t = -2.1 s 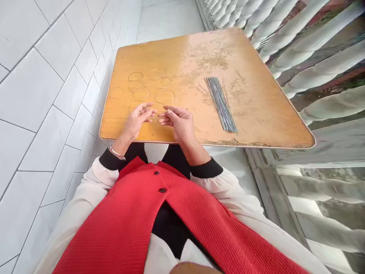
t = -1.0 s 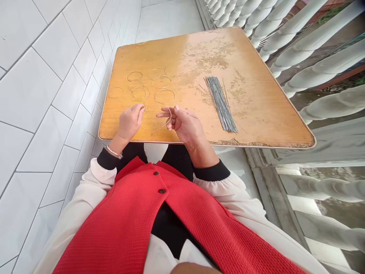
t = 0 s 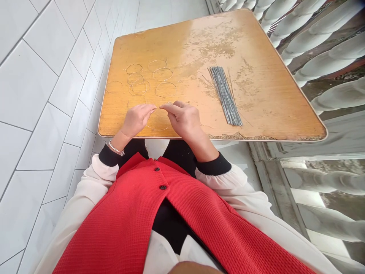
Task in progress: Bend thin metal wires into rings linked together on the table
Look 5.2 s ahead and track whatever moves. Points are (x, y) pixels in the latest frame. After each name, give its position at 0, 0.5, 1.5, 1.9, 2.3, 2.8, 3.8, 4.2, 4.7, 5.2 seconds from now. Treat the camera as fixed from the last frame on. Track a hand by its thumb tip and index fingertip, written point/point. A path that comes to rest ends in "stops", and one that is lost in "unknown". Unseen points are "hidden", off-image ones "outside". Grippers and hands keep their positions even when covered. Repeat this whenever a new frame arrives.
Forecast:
thin metal wire: (157, 116) (157, 117) (157, 114) (158, 116) (157, 117) (158, 119) (163, 102) (158, 113) (158, 114) (159, 103)
left hand: (154, 110)/(156, 111) (153, 111)/(153, 116) (148, 92)/(151, 102) (154, 103)/(154, 108) (150, 102)/(150, 108) (152, 105)/(151, 112) (151, 105)/(151, 109) (149, 104)/(150, 107) (151, 103)/(154, 109) (143, 93)/(146, 100)
right hand: (168, 110)/(158, 110) (162, 108)/(159, 104) (161, 106)/(159, 111) (161, 105)/(157, 103) (162, 107)/(156, 106) (160, 109)/(157, 102) (168, 99)/(162, 107) (162, 104)/(158, 108) (159, 102)/(154, 101) (168, 99)/(164, 103)

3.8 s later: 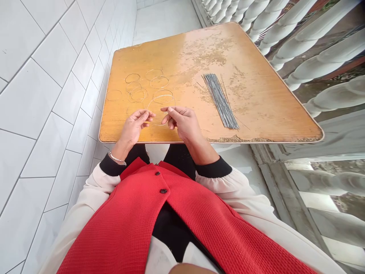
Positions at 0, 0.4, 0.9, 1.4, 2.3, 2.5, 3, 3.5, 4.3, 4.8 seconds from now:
thin metal wire: (161, 109) (156, 119) (156, 121) (157, 110) (156, 104) (156, 105) (156, 108) (153, 115) (151, 118) (154, 113)
left hand: (150, 112)/(150, 116) (147, 112)/(149, 114) (150, 110)/(153, 116) (142, 101)/(145, 107) (144, 106)/(148, 109) (147, 109)/(150, 111) (148, 113)/(150, 114) (152, 108)/(155, 108) (153, 116)/(149, 122) (153, 109)/(153, 105)
right hand: (165, 106)/(161, 113) (160, 111)/(157, 115) (157, 109)/(153, 109) (165, 107)/(161, 110) (159, 111)/(157, 111) (157, 114)/(155, 113) (155, 117)/(155, 118) (156, 122)/(152, 119) (157, 122)/(150, 120) (159, 116)/(159, 117)

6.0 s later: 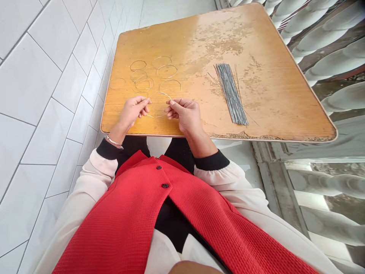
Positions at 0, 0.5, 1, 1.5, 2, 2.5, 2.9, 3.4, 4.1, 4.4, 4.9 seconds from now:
left hand: (151, 97)/(151, 104) (148, 102)/(152, 103) (150, 100)/(153, 104) (148, 102)/(152, 105) (165, 116)/(161, 85) (163, 116)/(161, 88) (162, 112)/(160, 90) (156, 121)/(153, 90) (152, 116)/(157, 113) (152, 113)/(157, 111) (150, 111)/(157, 103)
right hand: (166, 99)/(166, 105) (167, 99)/(167, 105) (169, 98)/(168, 102) (169, 100)/(168, 102) (164, 103)/(165, 106) (163, 104)/(165, 107) (164, 104)/(165, 106) (167, 100)/(168, 103) (170, 111)/(167, 114) (169, 112)/(165, 116) (190, 97)/(183, 98)

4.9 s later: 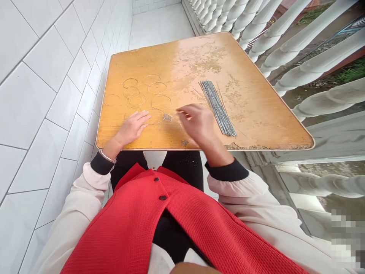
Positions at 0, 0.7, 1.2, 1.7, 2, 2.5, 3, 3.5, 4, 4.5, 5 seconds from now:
thin metal wire: hidden (221, 110) (223, 110) (193, 116) (158, 128) (158, 123) (155, 116) (156, 112) (159, 110) (158, 105) (157, 105)
left hand: (144, 125)/(151, 117) (151, 139)/(154, 137) (152, 139)/(155, 137) (148, 133)/(150, 124) (142, 126)/(145, 122) (143, 124)/(141, 123) (146, 118)/(147, 119) (143, 112)/(146, 115) (146, 111)/(149, 115) stops
right hand: (181, 111)/(174, 112) (222, 114)/(224, 109) (223, 115)/(222, 116) (200, 118)/(193, 119) (174, 133)/(170, 134) (176, 128)/(173, 131) (167, 119)/(167, 124) (171, 114)/(170, 122) (173, 114)/(175, 112) (167, 115)/(172, 113) (168, 117)/(170, 113)

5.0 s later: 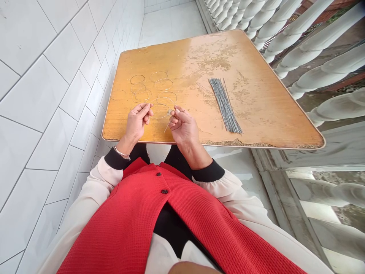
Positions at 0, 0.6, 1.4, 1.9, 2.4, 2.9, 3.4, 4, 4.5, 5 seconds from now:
thin metal wire: (163, 99) (162, 99) (159, 111) (164, 113) (162, 109) (160, 106) (161, 100) (159, 99) (158, 100) (155, 103)
left hand: (150, 103)/(152, 107) (150, 107)/(152, 109) (146, 112)/(148, 110) (162, 112)/(159, 118) (162, 107)/(155, 110) (149, 109)/(151, 113) (145, 103)/(145, 111) (137, 103)/(143, 116) (145, 104)/(149, 113) (139, 103)/(145, 112)
right hand: (173, 111)/(176, 108) (169, 110)/(173, 109) (169, 115)/(168, 111) (167, 116)/(163, 121) (166, 113)/(163, 116) (170, 106)/(171, 111) (177, 102)/(172, 114) (173, 105)/(170, 116) (169, 107)/(170, 114) (164, 113)/(165, 113)

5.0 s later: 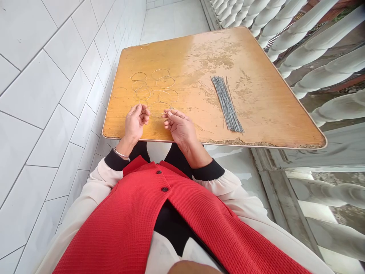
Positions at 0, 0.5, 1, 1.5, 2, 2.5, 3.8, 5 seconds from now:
thin metal wire: (156, 101) (158, 100) (155, 101) (160, 108) (159, 113) (162, 115) (160, 120) (161, 119)
left hand: (140, 101)/(145, 110) (142, 102)/(148, 112) (139, 99)/(144, 111) (154, 107)/(153, 118) (153, 103)/(149, 120) (152, 107)/(154, 118) (156, 104)/(157, 112) (152, 107)/(155, 114)
right hand: (165, 112)/(166, 112) (169, 106)/(170, 113) (168, 115)/(167, 113) (160, 104)/(157, 99) (161, 104)/(157, 108) (167, 101)/(163, 106) (166, 108)/(162, 116) (171, 118)/(167, 116)

